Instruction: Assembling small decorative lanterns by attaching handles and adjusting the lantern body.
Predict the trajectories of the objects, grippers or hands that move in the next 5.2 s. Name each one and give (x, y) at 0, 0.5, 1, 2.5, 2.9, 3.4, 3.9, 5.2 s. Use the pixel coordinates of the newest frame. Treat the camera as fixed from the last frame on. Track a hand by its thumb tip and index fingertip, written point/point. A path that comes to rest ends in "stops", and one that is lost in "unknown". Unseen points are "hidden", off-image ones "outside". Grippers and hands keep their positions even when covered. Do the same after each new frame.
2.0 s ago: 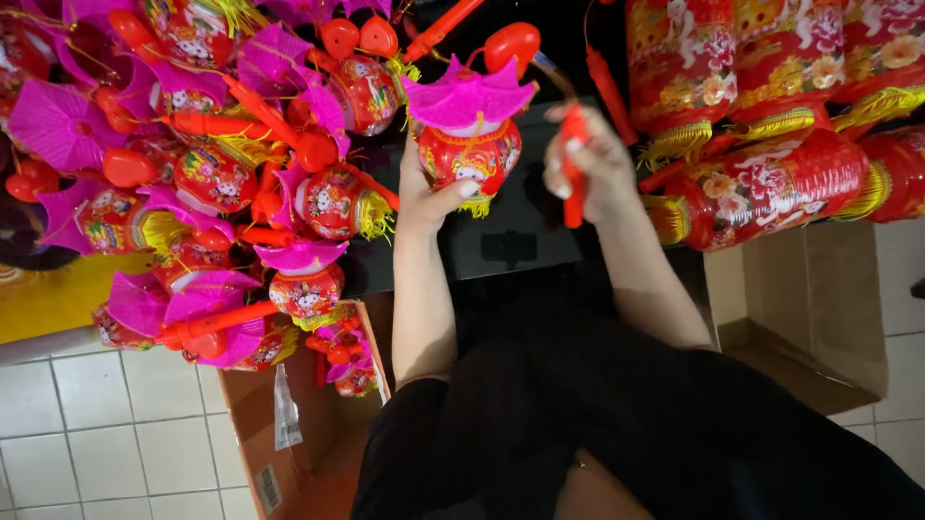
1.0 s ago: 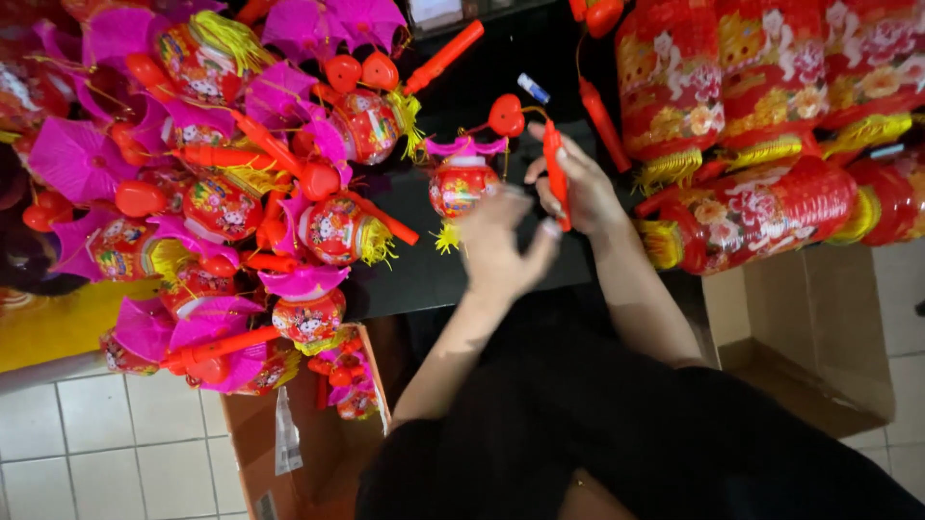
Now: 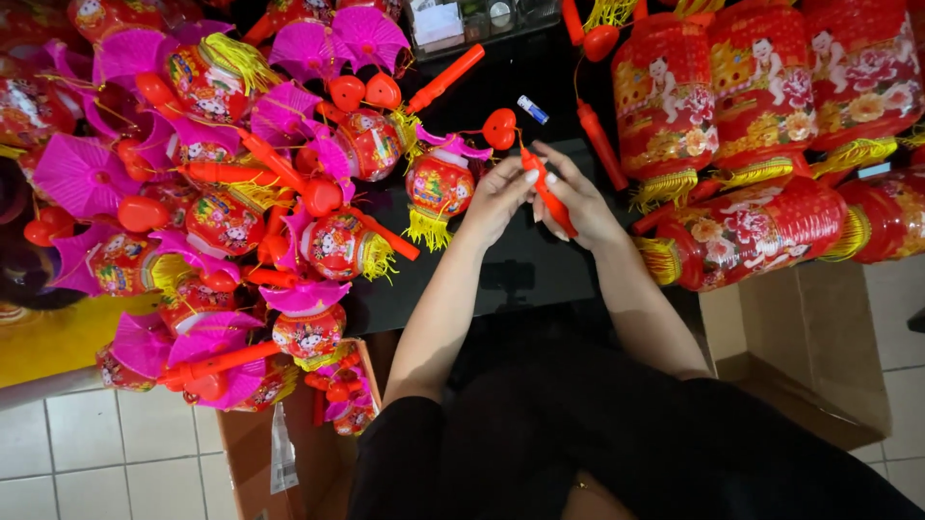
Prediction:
small round red lantern with pink roof and yellow tassel: (438, 183) (438, 183) (438, 183) (517, 215) (510, 202) (501, 171) (521, 152) (427, 175)
red plastic tube handle: (549, 198) (539, 175) (540, 167) (614, 136) (595, 109) (575, 114) (595, 103) (562, 161)
left hand: (536, 176)/(542, 160) (506, 161)/(512, 141) (501, 157)/(521, 144) (527, 246)/(471, 167) (538, 236)/(475, 155) (512, 213)/(486, 173) (485, 227)/(467, 190) (518, 140)/(537, 128)
right hand: (551, 176)/(537, 146) (549, 184)/(542, 168) (571, 165)/(559, 157) (505, 218)/(548, 154) (531, 155)/(546, 148) (535, 145)/(514, 146) (563, 130)/(525, 121) (567, 169)/(571, 156)

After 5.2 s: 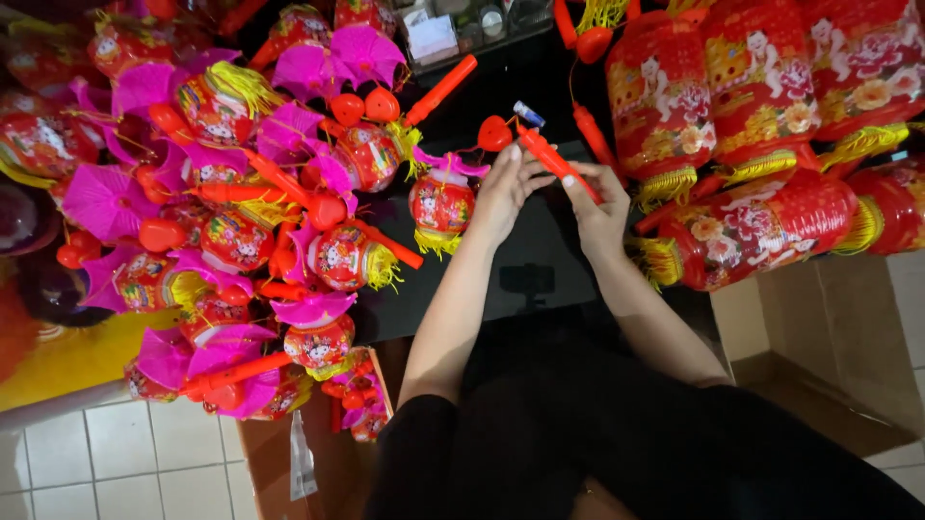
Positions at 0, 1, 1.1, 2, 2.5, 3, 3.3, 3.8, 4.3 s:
red plastic tube handle: (561, 168) (530, 183) (528, 184) (536, 184) (536, 186) (523, 187) (539, 184) (520, 164) (499, 186)
left hand: (516, 149)/(535, 136) (499, 161)/(506, 153) (497, 159)/(503, 152) (492, 160)/(499, 152) (492, 159)/(498, 151) (491, 158)/(499, 150) (486, 154)/(498, 151) (512, 165)/(494, 161) (502, 162)/(487, 170)
right hand: (566, 175)/(570, 162) (566, 195)/(553, 191) (553, 192)/(549, 221) (542, 193)/(550, 181) (539, 199)/(551, 187) (537, 200)/(531, 214) (540, 199)/(551, 180) (518, 205)/(527, 170) (522, 112)/(525, 76)

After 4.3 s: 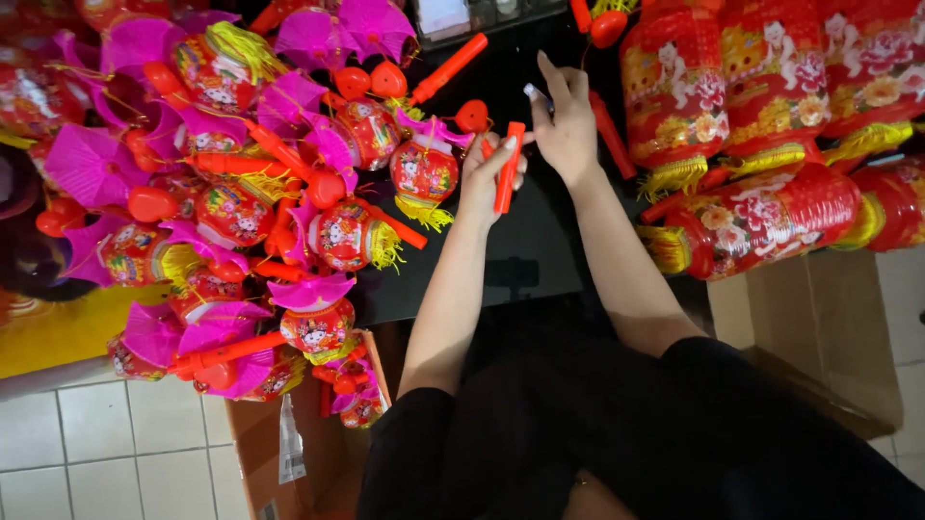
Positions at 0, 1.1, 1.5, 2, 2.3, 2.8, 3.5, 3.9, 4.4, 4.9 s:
red plastic tube handle: (509, 168) (516, 173) (517, 175) (513, 172) (522, 166) (556, 139) (528, 161) (535, 168) (537, 164) (540, 173)
small blue and white battery: (536, 95) (555, 109) (545, 115) hidden hidden hidden hidden hidden hidden hidden
left hand: (513, 142)/(497, 150) (526, 150)/(512, 161) (528, 152)/(507, 162) (521, 150)/(508, 158) (511, 147)/(507, 150) (503, 129)/(504, 134) (514, 131)/(506, 121) (518, 133)/(517, 115) (514, 135)/(509, 123) (512, 135)/(519, 112)
right hand: (535, 93)/(541, 55) (565, 106)/(571, 98) (554, 111)/(554, 105) (557, 113)/(535, 125) (523, 145)/(518, 132) (549, 133)/(554, 119) (521, 163)/(523, 145) (531, 162)/(524, 148) (525, 167)/(532, 150) (538, 154)/(525, 157)

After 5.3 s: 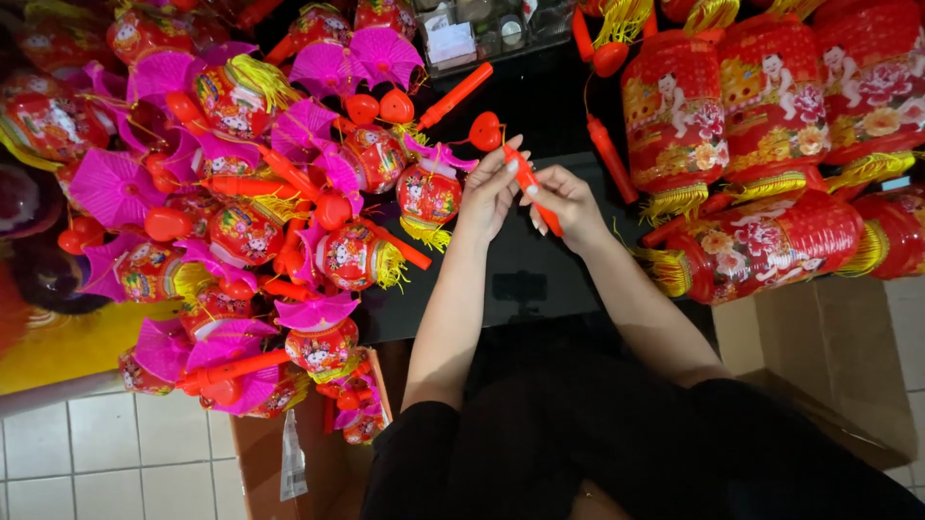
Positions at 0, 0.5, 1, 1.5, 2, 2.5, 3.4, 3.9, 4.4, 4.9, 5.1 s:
small round red lantern with pink roof and yellow tassel: (429, 192) (429, 192) (429, 192) (429, 192) (429, 192) (429, 192) (473, 185) (492, 190) (490, 196) (497, 246) (503, 263)
red plastic tube handle: (538, 196) (532, 193) (526, 183) (528, 181) (534, 200) (550, 187) (556, 182) (556, 184) (542, 189) (552, 228) (556, 242)
left hand: (516, 164)/(516, 140) (515, 164)/(515, 143) (512, 160)/(513, 148) (514, 155)/(516, 142) (507, 163)/(514, 144) (528, 222)/(519, 187) (450, 183)/(468, 178) (473, 198)/(481, 181) (481, 213)/(474, 177) (490, 265)/(472, 221) (488, 280)/(471, 238)
right hand: (530, 187)/(527, 184) (529, 188)/(529, 184) (519, 201)/(529, 183) (516, 200)/(529, 173) (533, 189)/(515, 189) (550, 169)/(531, 164) (558, 162)/(533, 158) (556, 166)/(531, 166) (539, 185)/(531, 169) (568, 270)/(547, 260) (573, 281)/(553, 282)

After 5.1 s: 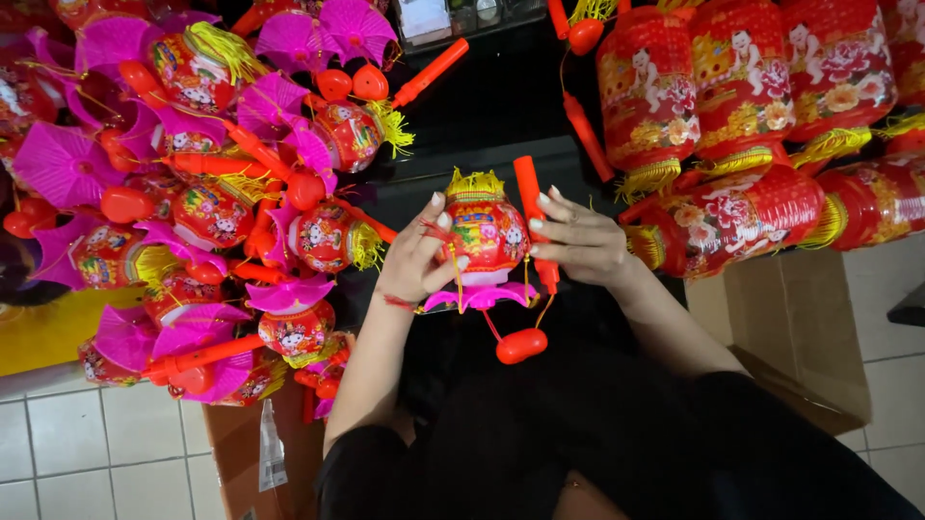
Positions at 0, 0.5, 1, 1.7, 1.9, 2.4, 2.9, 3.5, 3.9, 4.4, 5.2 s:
small round red lantern with pink roof and yellow tassel: (481, 235) (482, 231) (492, 206) (440, 179) (400, 182) stops
red plastic tube handle: (535, 217) (554, 240) (551, 199) (524, 167) (531, 158) (528, 169) stops
left hand: (468, 259)/(449, 215) (492, 266)/(460, 182) (451, 204)/(500, 217) (477, 195)/(393, 166) (536, 223)/(507, 183) (503, 153)/(508, 132) (492, 155)/(498, 148) (481, 149)/(486, 145) stops
right hand: (551, 255)/(532, 257) (552, 248)/(536, 225) (552, 172)/(525, 187) (522, 176)/(518, 150) (533, 169)/(541, 148) (535, 178)/(536, 153) (527, 188)/(543, 178) (532, 184)/(541, 168) (539, 182)/(546, 177) (535, 177)/(546, 166) (538, 175)/(539, 168)

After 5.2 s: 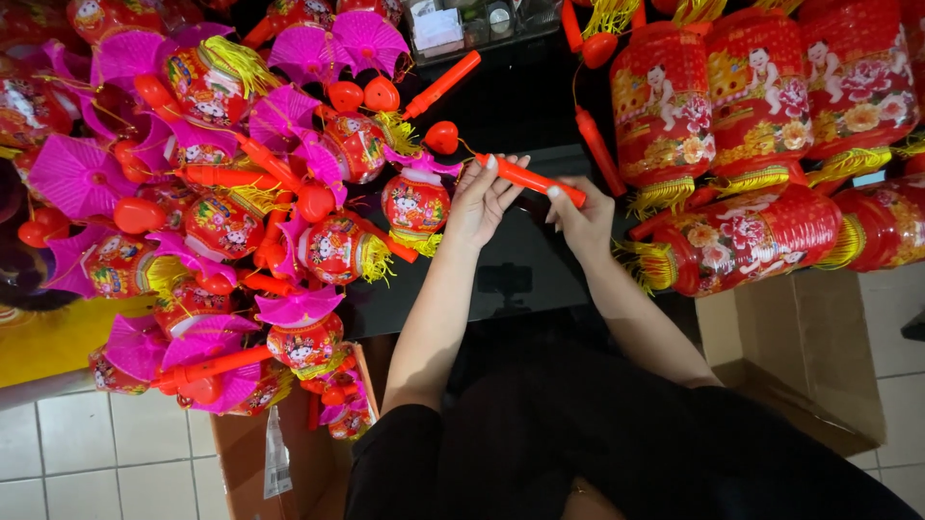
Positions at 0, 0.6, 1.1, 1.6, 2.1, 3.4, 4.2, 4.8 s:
red plastic tube handle: (542, 183) (518, 204) (494, 234) (526, 179) (539, 139) (521, 197) (526, 198) (528, 193)
small blue and white battery: hidden hidden (482, 189) (495, 196) hidden (512, 164) (512, 164) hidden
left hand: (494, 159)/(501, 155) (472, 151)/(494, 151) (468, 155)/(490, 152) (478, 154)/(498, 155) (489, 154)/(505, 154) (491, 161)/(499, 155) (495, 164)/(497, 149) (498, 164)/(501, 143)
right hand: (551, 189)/(551, 182) (518, 216)/(520, 205) (491, 239)/(486, 226) (514, 188)/(520, 181) (528, 142)/(544, 135) (525, 213)/(526, 206) (523, 208)/(533, 198) (520, 211)/(545, 187)

